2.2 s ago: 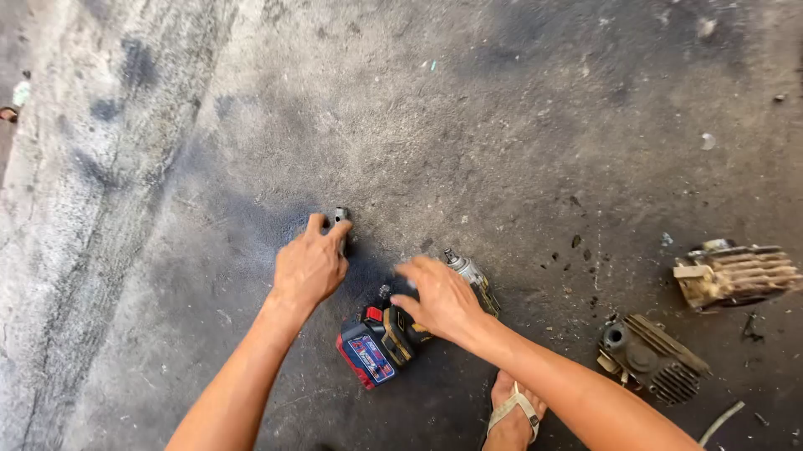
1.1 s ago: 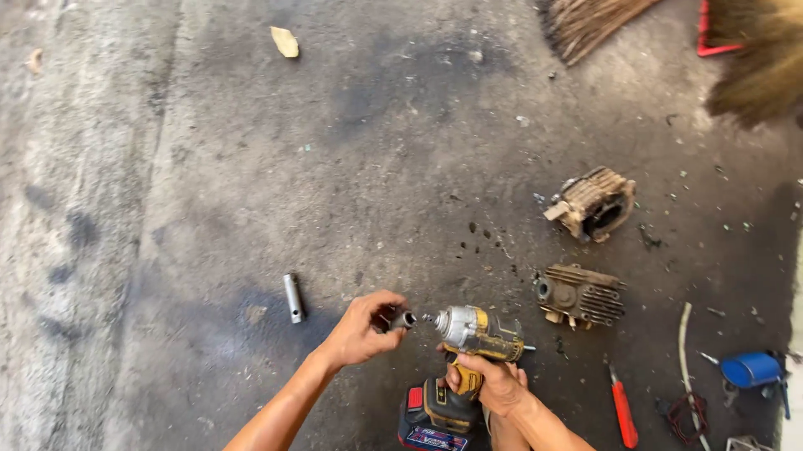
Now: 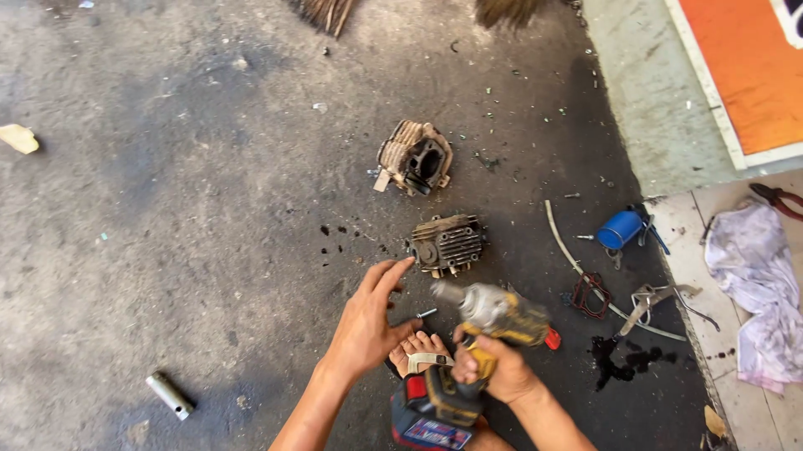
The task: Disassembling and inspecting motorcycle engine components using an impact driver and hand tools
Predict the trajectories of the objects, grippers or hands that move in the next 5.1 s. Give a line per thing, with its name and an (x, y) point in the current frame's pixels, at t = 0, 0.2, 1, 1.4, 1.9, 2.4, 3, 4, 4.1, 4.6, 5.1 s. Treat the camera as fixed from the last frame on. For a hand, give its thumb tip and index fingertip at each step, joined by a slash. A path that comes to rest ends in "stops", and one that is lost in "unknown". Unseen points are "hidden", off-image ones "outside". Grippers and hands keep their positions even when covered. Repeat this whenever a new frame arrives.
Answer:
yellow cordless impact driver: (474, 357) (534, 328) (556, 298) (555, 302) (546, 338) (548, 346) (583, 347) (562, 343) (563, 344) (534, 328) (535, 328)
short steel socket: (447, 292) (519, 249) (500, 245) (503, 245) (508, 226) (516, 223) (530, 242) (525, 278) (519, 278) (486, 265) (487, 262)
dark finned cylinder head: (447, 244) (447, 244) (456, 250) (460, 246) (441, 268) (441, 258) (441, 258) (451, 277) (457, 259) (451, 256) (447, 257)
left hand: (412, 329)/(410, 258) (432, 301)/(424, 239) (443, 278)/(446, 220) (442, 275)/(447, 216) (477, 309)/(408, 273) (501, 246)/(500, 220) (516, 250)/(534, 236) (412, 291)/(462, 248) (434, 297)/(446, 228) (435, 298)/(441, 236) (435, 297)/(441, 238)
right hand: (478, 342)/(460, 338) (542, 298)/(520, 295) (532, 273)/(533, 283) (531, 275)/(538, 283) (546, 311)/(537, 314) (531, 319)/(530, 322) (572, 325)/(564, 322) (552, 328)/(543, 324) (549, 327)/(540, 322) (513, 302)/(523, 319) (514, 298)/(516, 305)

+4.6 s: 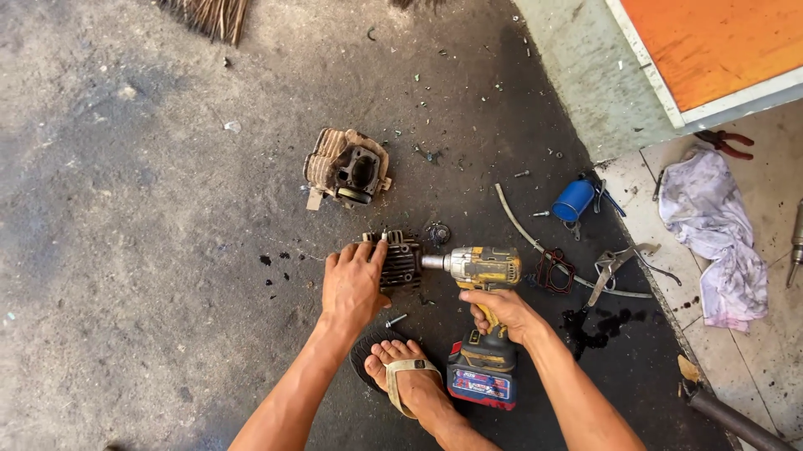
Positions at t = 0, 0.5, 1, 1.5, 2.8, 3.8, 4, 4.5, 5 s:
yellow cordless impact driver: (487, 319) (487, 320) (485, 322) (487, 323) (482, 372) stops
short steel socket: (433, 262) (434, 258) (432, 260) (435, 257) hidden (537, 281) stops
long tubular socket wrench: hidden outside outside outside outside outside outside outside (388, 352)
dark finned cylinder head: (394, 261) (392, 261) (391, 260) (389, 258) (386, 264) (376, 261) stops
small round tappet cap: hidden hidden hidden hidden (459, 285) (411, 261) (461, 193) stops
left hand: (386, 305)/(382, 241) (386, 304)/(384, 242) (386, 305)/(383, 243) (386, 303)/(381, 239) (373, 313)/(353, 247) (349, 328)/(328, 276) (240, 362)/(214, 329) (116, 432)/(75, 421) (400, 357)/(395, 324)
right hand: (464, 295)/(476, 311) (465, 291)/(469, 297) (465, 292)/(467, 297) (468, 288)/(480, 300) (466, 284)/(476, 270) (425, 259)/(428, 227) (453, 268)/(466, 242) (371, 368)/(365, 346) (401, 356)/(391, 322)

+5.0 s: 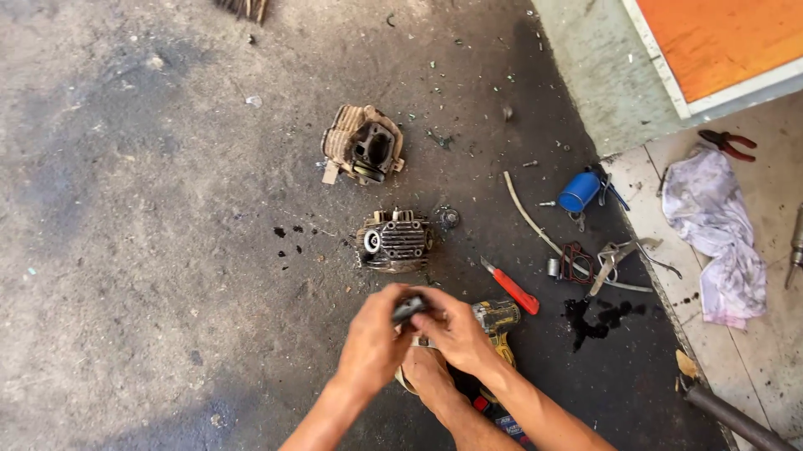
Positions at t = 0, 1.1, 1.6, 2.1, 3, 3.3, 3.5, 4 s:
long tubular socket wrench: (408, 309) (418, 245) (404, 232) (434, 236) (445, 280) (447, 288) stops
dark finned cylinder head: (394, 242) (386, 247) (392, 246) (388, 248) (331, 255) (320, 228) (305, 233) (310, 221)
silver bolt: (398, 296) (398, 296) (398, 296) (398, 296) (398, 296) (392, 289) (389, 285) (354, 230)
left hand: (413, 326)/(410, 292) (389, 283)/(373, 219) (389, 282)/(382, 221) (392, 284)/(381, 222) (316, 292)/(300, 231) (283, 243)/(263, 179) (306, 273)/(270, 211) (349, 241)/(275, 228)
right hand: (414, 324)/(406, 292) (439, 256)/(438, 235) (413, 237)/(411, 219) (453, 245)/(463, 221) (427, 293)/(427, 275) (397, 302)/(391, 292) (387, 295)/(381, 275) (361, 232)/(367, 225)

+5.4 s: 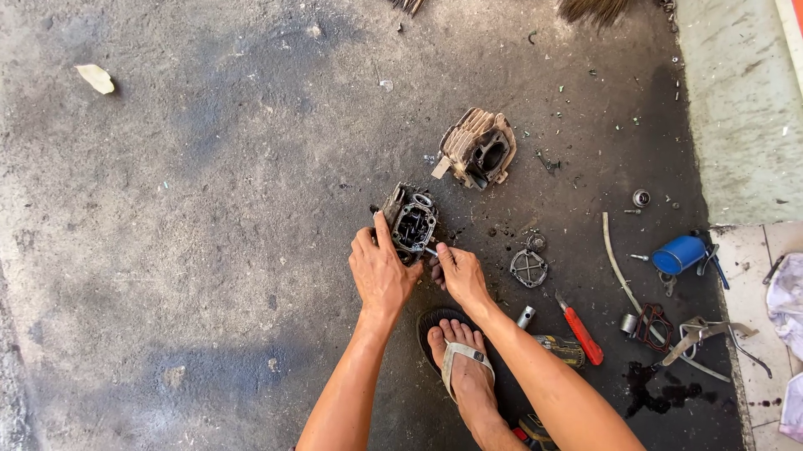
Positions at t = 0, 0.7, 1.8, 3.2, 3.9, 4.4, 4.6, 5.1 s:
silver bolt: (432, 251) (424, 252) (425, 257) (475, 313) (480, 291) (425, 239) stops
short steel rocker shaft: hidden hidden hidden (464, 308) (449, 288) (436, 285) stops
left hand: (418, 264)/(378, 212) (416, 261)/(383, 201) (414, 261)/(387, 197) (460, 313)/(456, 310) (446, 301)/(440, 281) (399, 245)/(371, 194) stops
right hand: (443, 244)/(433, 267) (434, 244)/(425, 267) (433, 252)/(430, 270) (434, 360)/(436, 344) (489, 293)/(488, 289) (422, 253)/(428, 239) (424, 249)/(428, 237) (438, 236)/(429, 232)

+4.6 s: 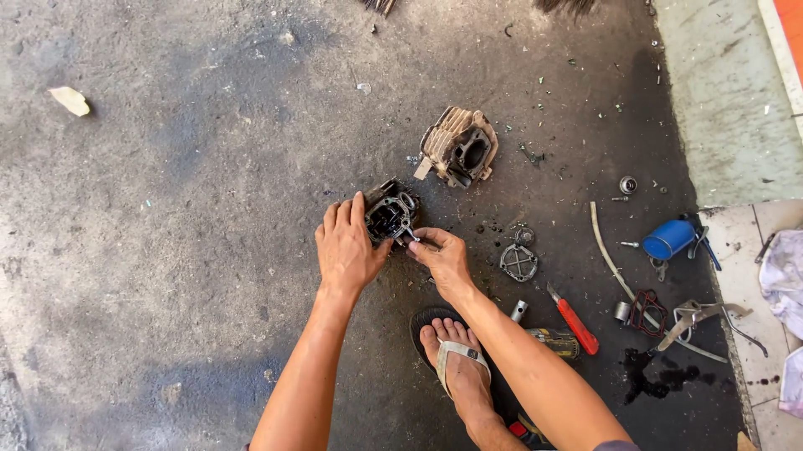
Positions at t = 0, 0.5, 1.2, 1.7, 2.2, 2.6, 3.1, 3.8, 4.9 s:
silver bolt: (413, 234) (412, 233) (412, 231) (441, 265) (452, 284) (452, 284) (460, 298) (471, 302) (473, 307)
short steel rocker shaft: hidden hidden hidden (428, 254) (431, 278) (433, 283) stops
left hand: (390, 242)/(358, 194) (390, 241)/(357, 194) (392, 251)/(358, 195) (387, 250)/(360, 193) (421, 280)/(424, 276) (428, 286)/(429, 282) (415, 280)/(415, 278) (385, 225)/(382, 230) (381, 228)/(373, 247)
right hand: (413, 247)/(417, 234) (426, 233)/(417, 229) (420, 231)/(414, 239) (451, 262)/(443, 279) (428, 333)/(441, 325) (456, 292)/(459, 280) (458, 303)/(456, 288) (459, 302)/(457, 296) (460, 307)/(457, 301)

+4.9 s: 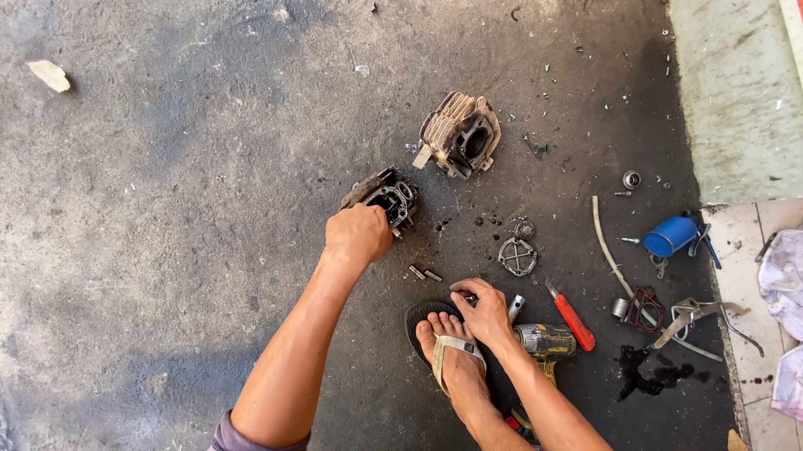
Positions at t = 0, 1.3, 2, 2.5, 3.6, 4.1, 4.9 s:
left hand: (377, 216)/(368, 235) (387, 199)/(388, 206) (407, 193)/(408, 196) (415, 212)/(418, 205) (382, 212)/(381, 215) (381, 210)/(376, 207) (367, 238)/(373, 234)
right hand: (455, 296)/(452, 290) (456, 300)/(451, 294) (454, 301)/(449, 295) (465, 304)/(460, 288) (415, 188)/(414, 186) (413, 190)/(408, 184) (396, 258)/(375, 242)

